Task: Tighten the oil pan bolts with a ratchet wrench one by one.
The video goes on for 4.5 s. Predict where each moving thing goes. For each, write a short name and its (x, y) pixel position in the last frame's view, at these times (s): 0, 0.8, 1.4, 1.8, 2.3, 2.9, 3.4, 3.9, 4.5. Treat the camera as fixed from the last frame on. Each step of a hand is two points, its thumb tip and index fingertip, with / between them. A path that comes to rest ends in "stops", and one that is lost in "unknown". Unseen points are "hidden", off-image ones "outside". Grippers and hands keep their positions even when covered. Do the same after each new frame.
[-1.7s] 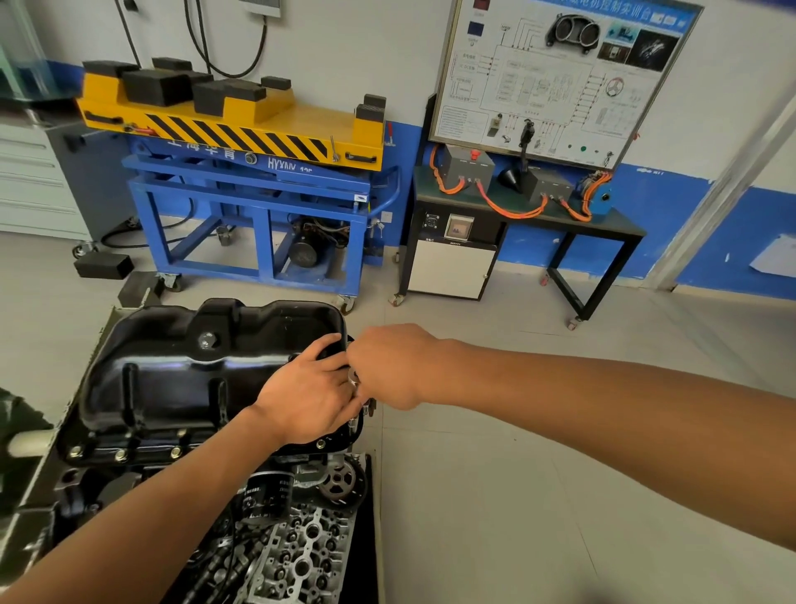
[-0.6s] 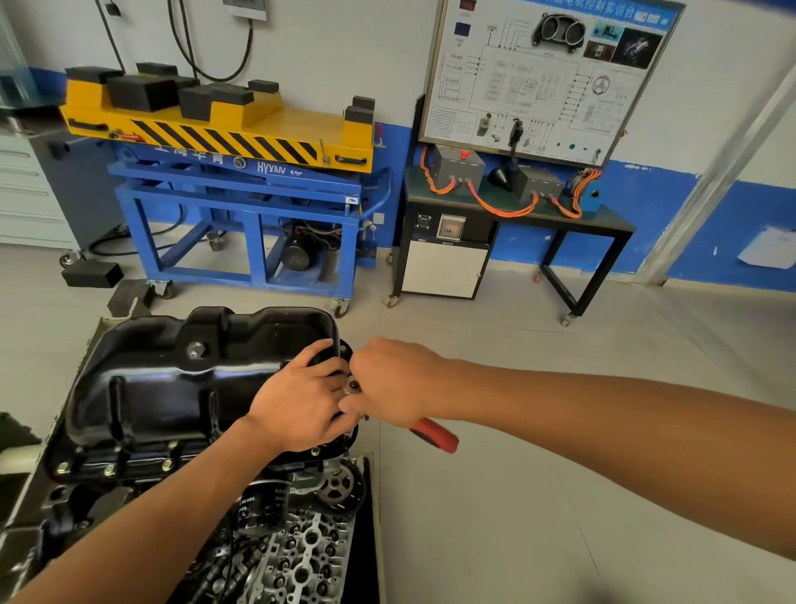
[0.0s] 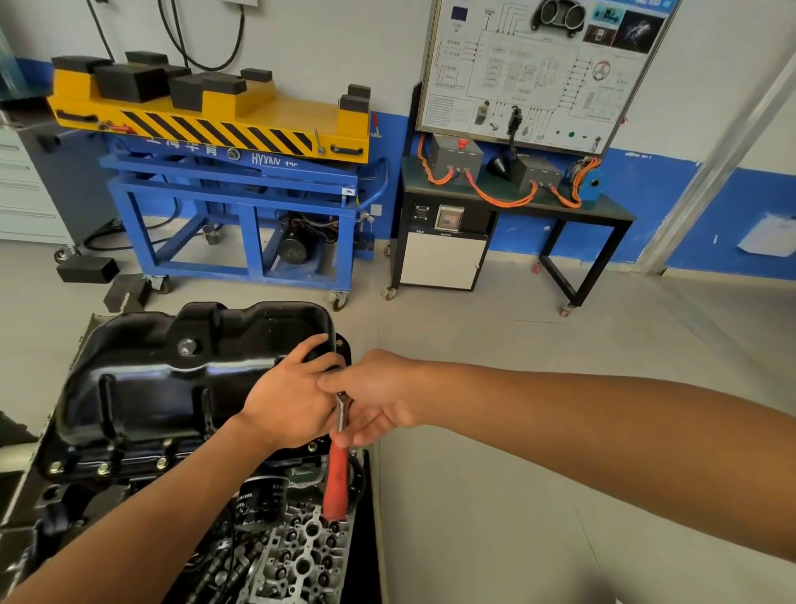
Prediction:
red-handled ratchet wrench: (338, 448) (358, 342) (360, 345) (400, 398) (339, 458) (394, 414) (346, 339) (342, 339) (373, 436)
left hand: (340, 399)/(327, 398) (356, 392)/(318, 402) (359, 396)/(328, 395) (361, 395)/(338, 394) (340, 408)/(332, 396) (355, 396)/(335, 397) stops
right hand: (319, 380)/(332, 404) (355, 367)/(357, 375) (361, 366)/(366, 377) (345, 397)/(374, 397) (315, 388)/(324, 404) (338, 412)/(363, 411) (355, 366)/(345, 377) (358, 372)/(349, 383) (336, 388)/(348, 406)

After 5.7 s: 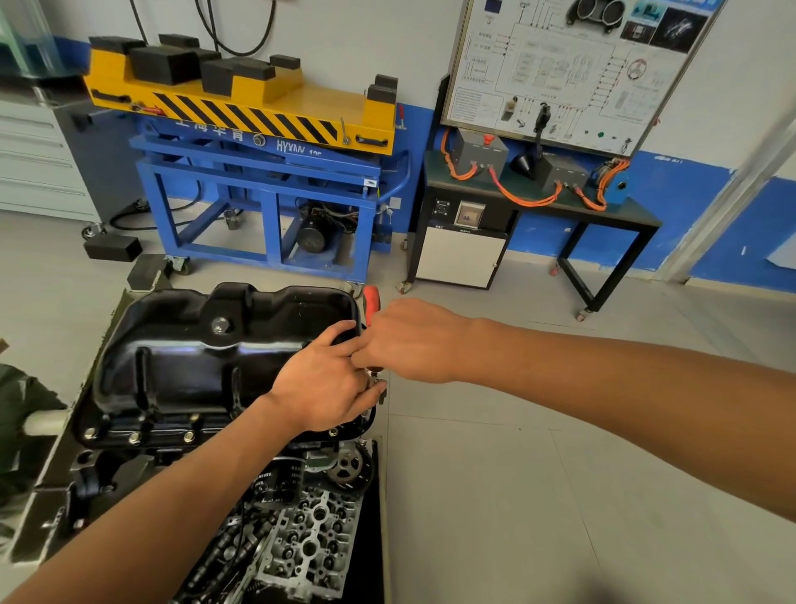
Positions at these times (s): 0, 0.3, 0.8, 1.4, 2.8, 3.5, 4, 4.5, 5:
red-handled ratchet wrench: (372, 325) (393, 339) (428, 400) (388, 422) (425, 405) (395, 422) (385, 328) (391, 328) (433, 411)
left hand: (381, 380)/(348, 385) (382, 379)/(356, 381) (381, 378)/(358, 383) (379, 384)/(360, 378) (388, 382)/(367, 382) (382, 382)/(367, 379) (383, 381)/(357, 380) (383, 383)/(358, 383) (390, 387)/(361, 390)
right hand: (380, 349)/(372, 363) (377, 370)/(381, 358) (368, 368)/(403, 380) (356, 371)/(372, 396) (382, 369)/(409, 382) (359, 378)/(375, 394) (391, 358)/(383, 366) (390, 365)/(378, 356) (381, 377)/(420, 385)

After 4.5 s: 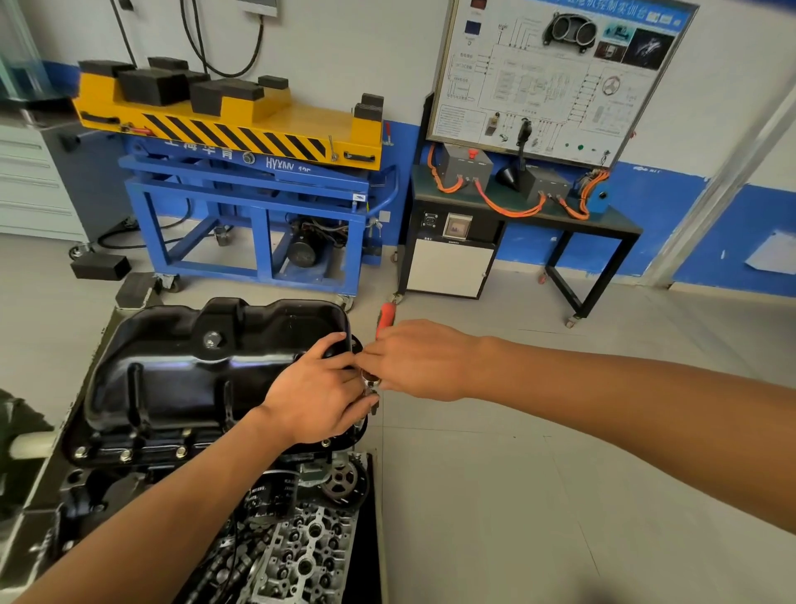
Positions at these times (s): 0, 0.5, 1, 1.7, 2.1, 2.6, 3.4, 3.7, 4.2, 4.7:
red-handled ratchet wrench: (381, 338) (422, 417) (362, 439) (415, 398) (389, 348) (402, 348) (366, 432) (353, 426) (414, 379) (356, 337)
right hand: (380, 373)/(368, 365) (371, 385)/(409, 391) (356, 376)/(377, 408) (365, 382)/(398, 378) (375, 361)/(387, 363) (376, 372)/(389, 366) (351, 386)/(362, 390) (345, 382)/(351, 389) (370, 379)/(391, 382) (364, 372)/(354, 374)

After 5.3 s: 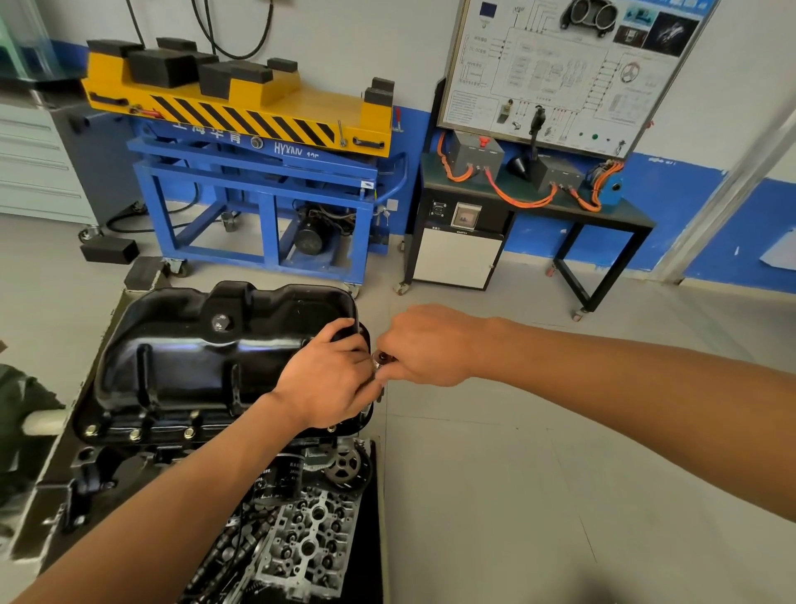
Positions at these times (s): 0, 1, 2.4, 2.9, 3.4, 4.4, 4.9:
red-handled ratchet wrench: (420, 354) (412, 373) (404, 346) (377, 364) (384, 371) (413, 364) (372, 351)
left hand: (384, 373)/(360, 376) (382, 372)/(363, 382) (375, 373)/(344, 383) (341, 394)/(320, 406) (338, 391)/(323, 404) (369, 382)/(364, 408) (356, 393)/(342, 405)
right hand: (373, 369)/(400, 358) (371, 363)/(400, 368) (355, 377)/(393, 357) (315, 394)/(360, 382) (313, 381)/(365, 386) (393, 365)/(391, 355) (378, 312)/(372, 308)

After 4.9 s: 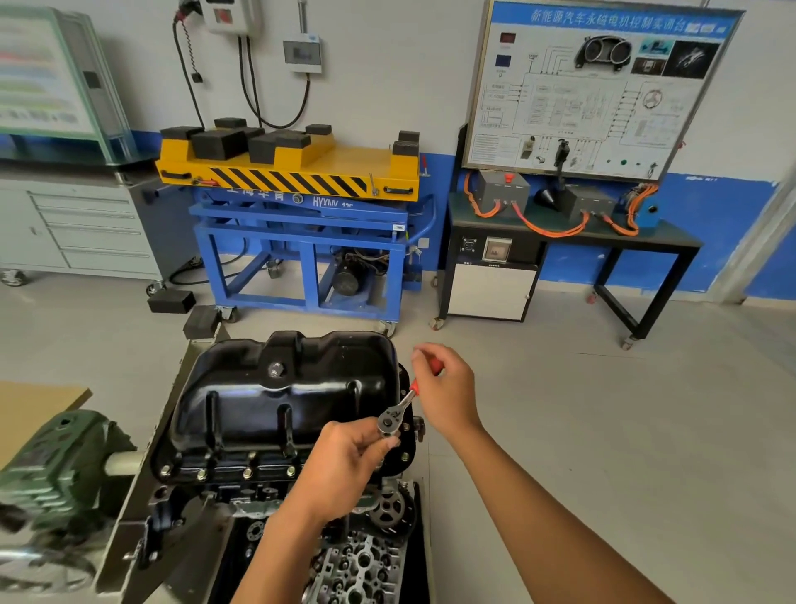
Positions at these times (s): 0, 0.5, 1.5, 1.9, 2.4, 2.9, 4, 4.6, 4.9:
red-handled ratchet wrench: (412, 392) (400, 388) (403, 463) (419, 422) (399, 388) (424, 436) (436, 449) (397, 385) (402, 388)
left hand: (398, 433)/(386, 445) (393, 399)/(382, 442) (379, 400)/(394, 408) (371, 404)/(406, 397) (387, 380)/(408, 370) (386, 391)/(405, 379) (399, 402)/(421, 387) (403, 388)/(412, 363) (381, 378)/(393, 369)
right hand: (415, 354)/(410, 350) (406, 350)/(408, 358) (411, 502)/(425, 506) (451, 414)/(451, 405) (419, 352)/(409, 346) (452, 448)/(469, 458) (460, 480)/(435, 454) (414, 374)/(403, 347) (430, 383)/(417, 368)

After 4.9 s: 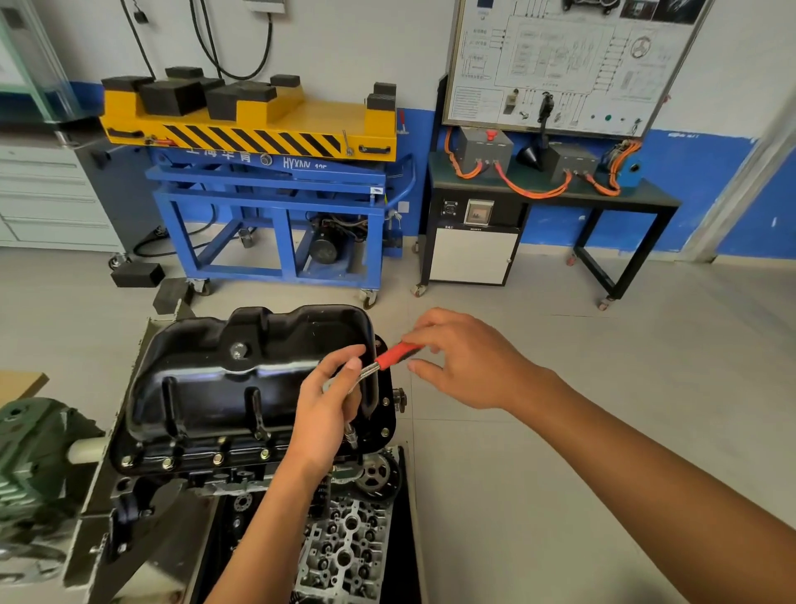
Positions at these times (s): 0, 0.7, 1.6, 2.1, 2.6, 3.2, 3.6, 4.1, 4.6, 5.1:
red-handled ratchet wrench: (378, 365) (372, 457) (409, 383) (388, 375) (399, 440) (400, 447) (414, 395) (409, 386) (392, 371) (410, 406)
left hand: (355, 356)/(369, 345) (375, 363)/(399, 369) (383, 371)/(405, 358) (375, 359)/(388, 351) (360, 360)/(381, 365) (363, 358)/(377, 403) (366, 361)/(396, 396) (364, 361)/(397, 386) (362, 361)/(392, 378) (367, 363)/(394, 372)
right hand: (408, 359)/(395, 343) (350, 474)/(408, 471) (415, 375)/(404, 367) (400, 376)/(399, 367) (376, 436)/(427, 448) (375, 455)/(413, 449) (405, 409)/(408, 396) (408, 382)/(404, 369) (400, 366)/(399, 364) (383, 410)/(416, 414)

